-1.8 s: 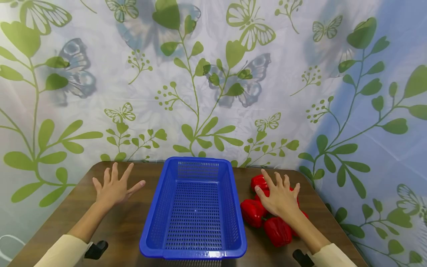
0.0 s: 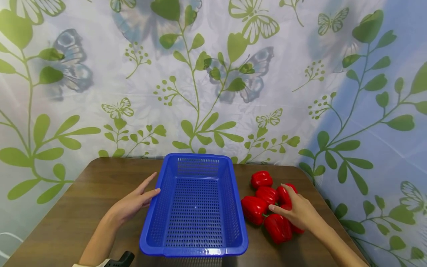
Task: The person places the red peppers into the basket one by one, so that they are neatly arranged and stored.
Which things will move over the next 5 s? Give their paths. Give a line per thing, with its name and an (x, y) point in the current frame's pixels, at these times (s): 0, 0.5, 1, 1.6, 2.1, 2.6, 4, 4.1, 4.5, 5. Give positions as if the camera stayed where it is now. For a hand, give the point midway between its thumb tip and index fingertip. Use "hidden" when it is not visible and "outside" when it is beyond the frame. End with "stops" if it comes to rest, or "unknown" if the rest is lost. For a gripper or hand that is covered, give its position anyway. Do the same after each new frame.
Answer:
red bell pepper: (294, 221) (294, 221) (294, 221) (294, 221) (294, 221) (293, 216) (293, 204) (291, 200) (283, 190) (270, 184)
right hand: (280, 198) (280, 207) (286, 203) (299, 207) (301, 213) (301, 215) (303, 202) (301, 199) (292, 190) (278, 183)

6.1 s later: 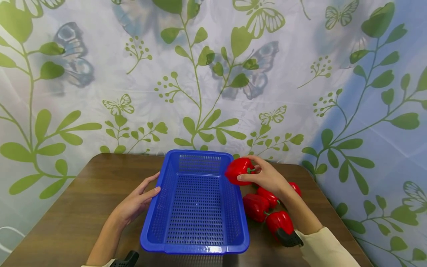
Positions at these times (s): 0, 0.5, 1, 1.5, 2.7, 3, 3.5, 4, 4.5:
red bell pepper: (240, 171) (228, 166) (217, 158) (206, 156) (185, 163) (185, 163) (186, 169) (186, 173) (187, 173)
right hand: (245, 167) (232, 162) (222, 153) (206, 150) (185, 159) (183, 159) (184, 165) (184, 170) (185, 171)

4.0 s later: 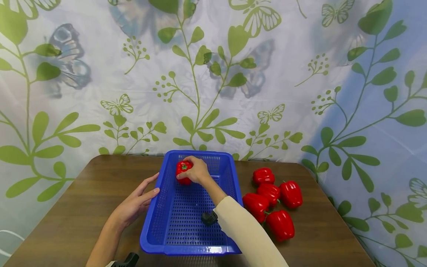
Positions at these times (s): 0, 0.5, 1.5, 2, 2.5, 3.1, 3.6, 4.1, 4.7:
right hand: (183, 169) (184, 170) (185, 164) (191, 157) (204, 155) (225, 161) (244, 172) (263, 190) (279, 208)

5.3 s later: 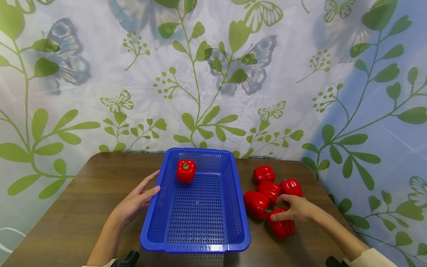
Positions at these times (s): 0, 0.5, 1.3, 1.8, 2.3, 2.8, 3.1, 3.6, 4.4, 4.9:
red bell pepper: (281, 223) (281, 224) (283, 225) (285, 215) (280, 195) (264, 178) (254, 174) (240, 167) (222, 161) (213, 162)
right hand: (279, 212) (280, 214) (282, 221) (286, 211) (280, 192) (264, 177) (253, 172) (239, 165) (221, 158) (214, 157)

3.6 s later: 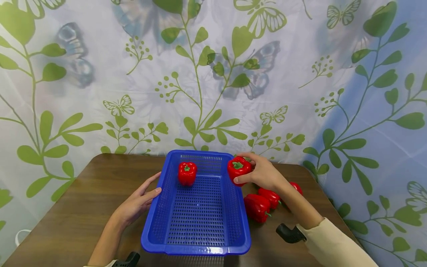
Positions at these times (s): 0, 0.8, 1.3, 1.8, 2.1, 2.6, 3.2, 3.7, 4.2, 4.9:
red bell pepper: (240, 170) (222, 163) (213, 164) (208, 166) (208, 169) (209, 174) (208, 177) stops
right hand: (239, 168) (222, 160) (214, 160) (210, 162) (209, 165) (210, 170) (210, 174) (209, 175) (210, 177) (212, 173)

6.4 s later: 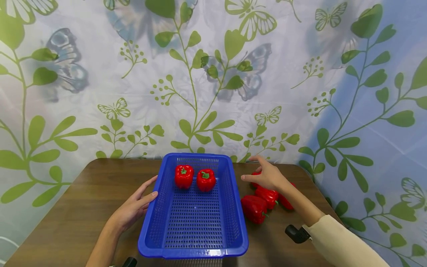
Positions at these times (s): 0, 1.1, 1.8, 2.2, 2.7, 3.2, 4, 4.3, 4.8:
red bell pepper: (254, 209) (254, 209) (253, 209) (253, 208) (253, 203) (252, 193) (244, 181) (237, 178) (223, 175)
right hand: (249, 169) (258, 205) (260, 210) (260, 209) (260, 204) (260, 193) (248, 175) (240, 171) (225, 169)

